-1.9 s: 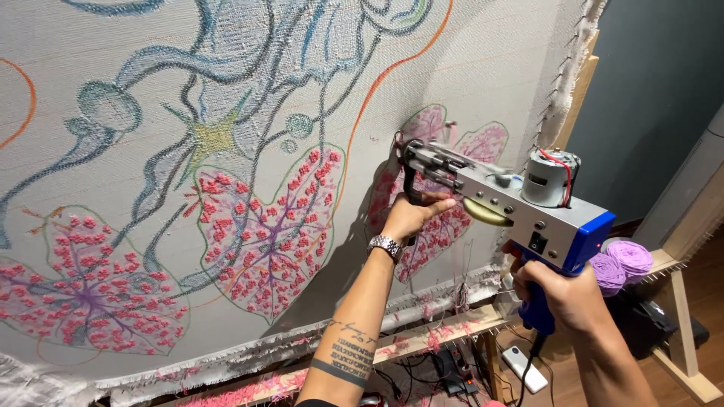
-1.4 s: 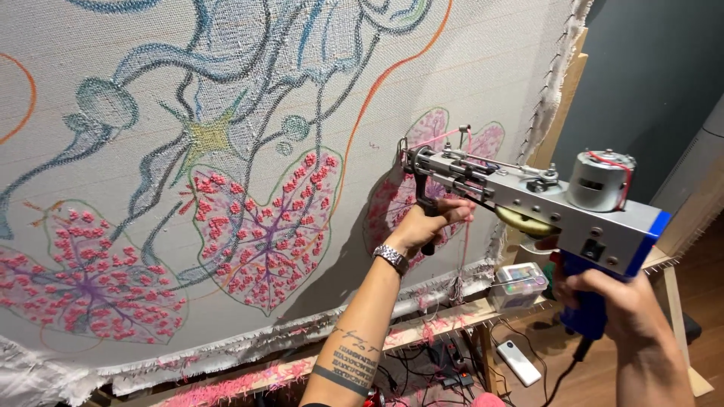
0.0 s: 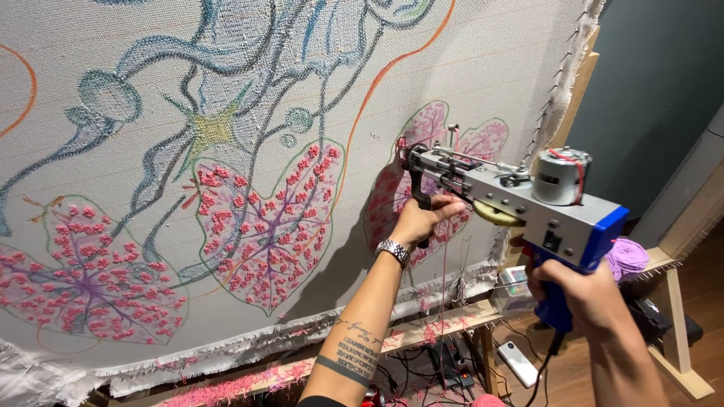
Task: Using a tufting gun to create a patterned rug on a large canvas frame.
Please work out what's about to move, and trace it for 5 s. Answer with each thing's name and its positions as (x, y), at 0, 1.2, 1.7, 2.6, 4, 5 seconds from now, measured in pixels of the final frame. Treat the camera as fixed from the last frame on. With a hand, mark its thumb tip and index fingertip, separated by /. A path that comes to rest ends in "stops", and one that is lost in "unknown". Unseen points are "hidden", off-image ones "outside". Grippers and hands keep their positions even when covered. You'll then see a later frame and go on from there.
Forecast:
silver and blue tufting gun: (524, 205) (573, 211) (589, 215) (605, 232) (603, 239) (587, 259)
left hand: (461, 207)/(459, 204) (477, 212)/(479, 217) (467, 204)/(471, 204) (413, 168)/(410, 166) (405, 142)/(400, 141) (492, 237)/(496, 238)
right hand: (540, 267)/(536, 257) (602, 286)/(581, 264) (609, 293)/(583, 265) (626, 317)/(600, 291) (625, 328)/(607, 303) (615, 335)/(586, 299)

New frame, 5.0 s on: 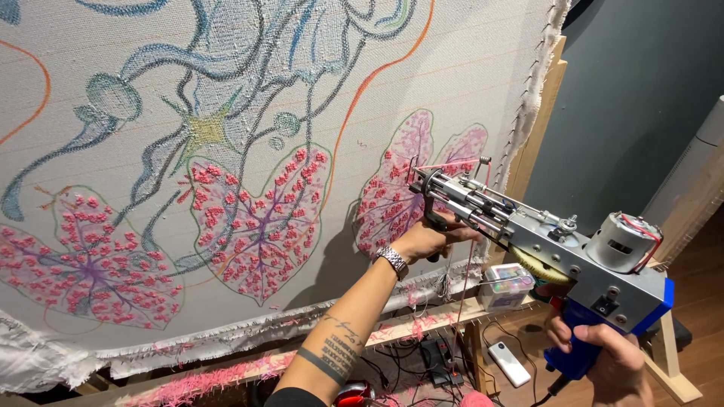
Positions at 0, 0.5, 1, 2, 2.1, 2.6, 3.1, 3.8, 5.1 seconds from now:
silver and blue tufting gun: (562, 257) (559, 258) (563, 259) (558, 268) (560, 266) (562, 264) (545, 243) (511, 229) (587, 248)
left hand: (473, 235)/(479, 237) (477, 241)/(473, 242) (478, 240)/(484, 237) (480, 251)/(485, 252) (479, 249)/(484, 250) (487, 243)/(482, 246) (480, 228)/(475, 234) (463, 210)/(455, 210) (500, 234)/(500, 232)
right hand: (585, 330)/(562, 296) (584, 328)/(565, 294) (591, 335)/(567, 302) (583, 336)/(567, 304) (587, 336)/(571, 305) (584, 335)/(569, 302) (568, 309)/(558, 283) (520, 279)/(515, 269) (611, 317)/(589, 285)

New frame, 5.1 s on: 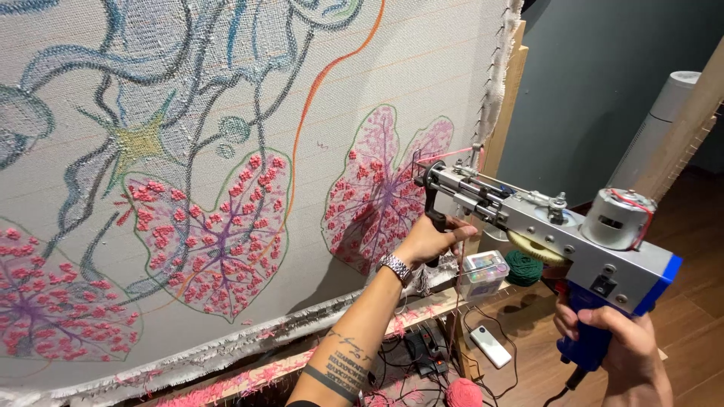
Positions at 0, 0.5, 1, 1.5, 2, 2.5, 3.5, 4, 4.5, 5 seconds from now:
silver and blue tufting gun: (560, 242) (529, 237) (499, 227) (474, 222) (490, 223) (552, 235) (501, 219) (489, 224) (492, 216) (504, 212)
left hand: (472, 233)/(472, 229) (461, 240)/(458, 236) (450, 222)/(447, 222) (433, 209)/(431, 209) (438, 212)/(443, 207) (463, 221)/(472, 222) (450, 214)/(452, 216) (443, 212)/(444, 211) (445, 201)/(444, 203) (450, 198)/(452, 199)
right hand: (589, 314)/(564, 280) (559, 306)/(545, 281) (518, 290)/(511, 271) (485, 279)/(480, 270) (501, 279)/(495, 266) (575, 299)/(559, 266) (521, 278)/(512, 259) (502, 276)/(495, 260) (505, 265)/(498, 254) (524, 266)/(513, 254)

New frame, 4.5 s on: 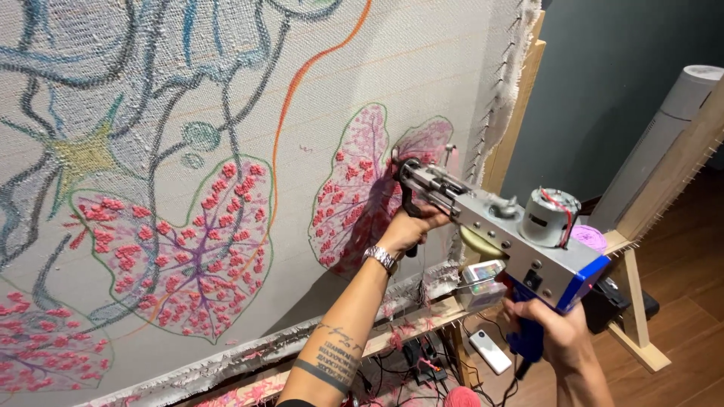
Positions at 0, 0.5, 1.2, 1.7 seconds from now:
silver and blue tufting gun: (502, 240) (517, 237) (589, 273) (566, 269)
left hand: (446, 218)/(444, 219) (452, 216)/(454, 216) (479, 254)/(479, 255) (464, 246)/(474, 246)
right hand: (519, 304)/(510, 288) (543, 309)/(528, 290) (623, 359)/(594, 311) (603, 350)/(573, 315)

